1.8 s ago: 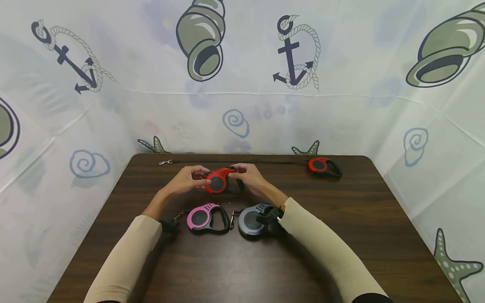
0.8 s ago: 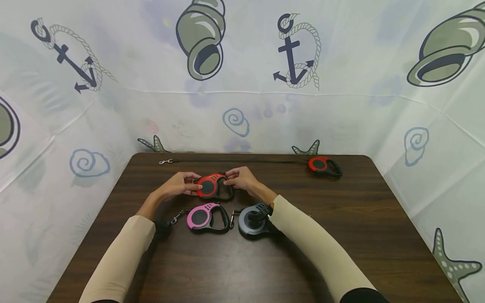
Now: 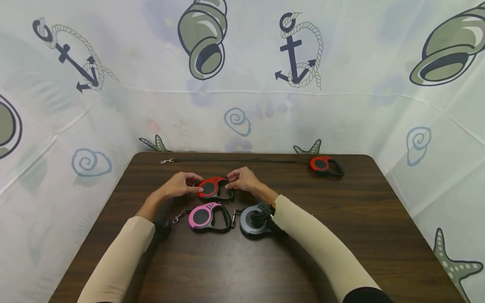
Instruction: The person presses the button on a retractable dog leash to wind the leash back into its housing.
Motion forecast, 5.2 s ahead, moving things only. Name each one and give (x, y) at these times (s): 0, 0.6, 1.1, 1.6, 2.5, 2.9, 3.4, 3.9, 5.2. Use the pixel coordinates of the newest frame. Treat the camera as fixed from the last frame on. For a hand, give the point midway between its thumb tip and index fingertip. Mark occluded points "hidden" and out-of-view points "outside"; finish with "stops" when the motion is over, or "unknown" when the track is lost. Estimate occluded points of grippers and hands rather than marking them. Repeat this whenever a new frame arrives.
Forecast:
left hand: (197, 185) (183, 172) (174, 166) (172, 164) (173, 165) (169, 167) (165, 169) (164, 172) (163, 174)
right hand: (220, 182) (239, 175) (272, 165) (300, 158) (316, 159) (316, 162) (318, 166) (320, 168) (322, 168)

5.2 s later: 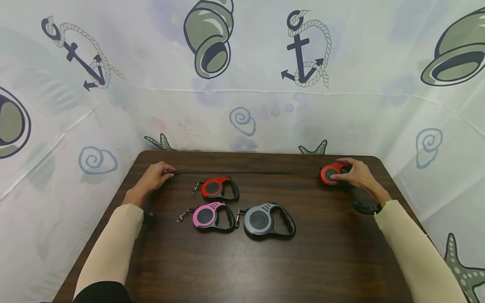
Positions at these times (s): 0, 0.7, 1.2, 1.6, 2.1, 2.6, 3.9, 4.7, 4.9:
red retractable dog leash: (335, 174) (336, 176) (339, 177) (340, 177) (341, 179) (342, 177) (352, 177) (345, 176) (343, 176)
left hand: (168, 173) (165, 172) (164, 171) (162, 171) (158, 170) (155, 170) (158, 174) (166, 172) (167, 172)
right hand: (328, 169) (331, 170) (334, 171) (335, 172) (336, 172) (341, 166) (351, 166) (344, 165) (341, 166)

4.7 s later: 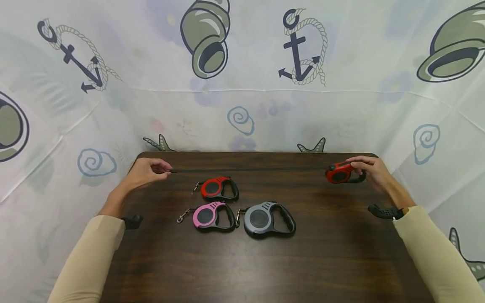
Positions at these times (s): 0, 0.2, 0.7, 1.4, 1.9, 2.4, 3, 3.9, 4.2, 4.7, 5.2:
red retractable dog leash: (343, 173) (341, 174) (335, 174) (328, 174) (322, 175) (316, 175) (309, 177) (300, 179) (297, 178) (292, 178) (287, 179)
left hand: (165, 172) (166, 173) (168, 175) (172, 174) (177, 174) (183, 174) (190, 174) (204, 175) (207, 175) (212, 175) (216, 176)
right hand: (342, 162) (339, 164) (333, 165) (325, 166) (320, 167) (315, 167) (308, 169) (299, 170) (295, 170) (289, 171) (285, 171)

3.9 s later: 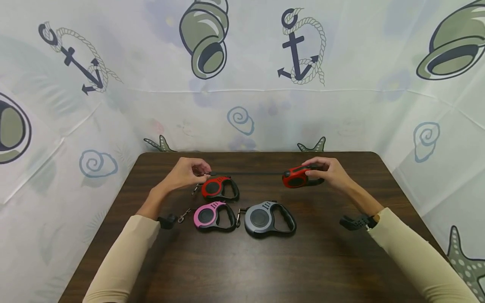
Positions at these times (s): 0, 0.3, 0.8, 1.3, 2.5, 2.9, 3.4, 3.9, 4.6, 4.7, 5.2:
red retractable dog leash: (300, 178) (297, 177) (291, 177) (287, 178) (271, 179) (268, 180) (267, 181) (268, 181) (269, 184) (269, 184) hidden
left hand: (204, 175) (207, 175) (212, 175) (216, 176) (231, 178) (236, 179) (238, 179) (242, 180) (247, 183) (247, 184) unknown
right hand: (299, 169) (295, 169) (289, 170) (284, 170) (268, 171) stops

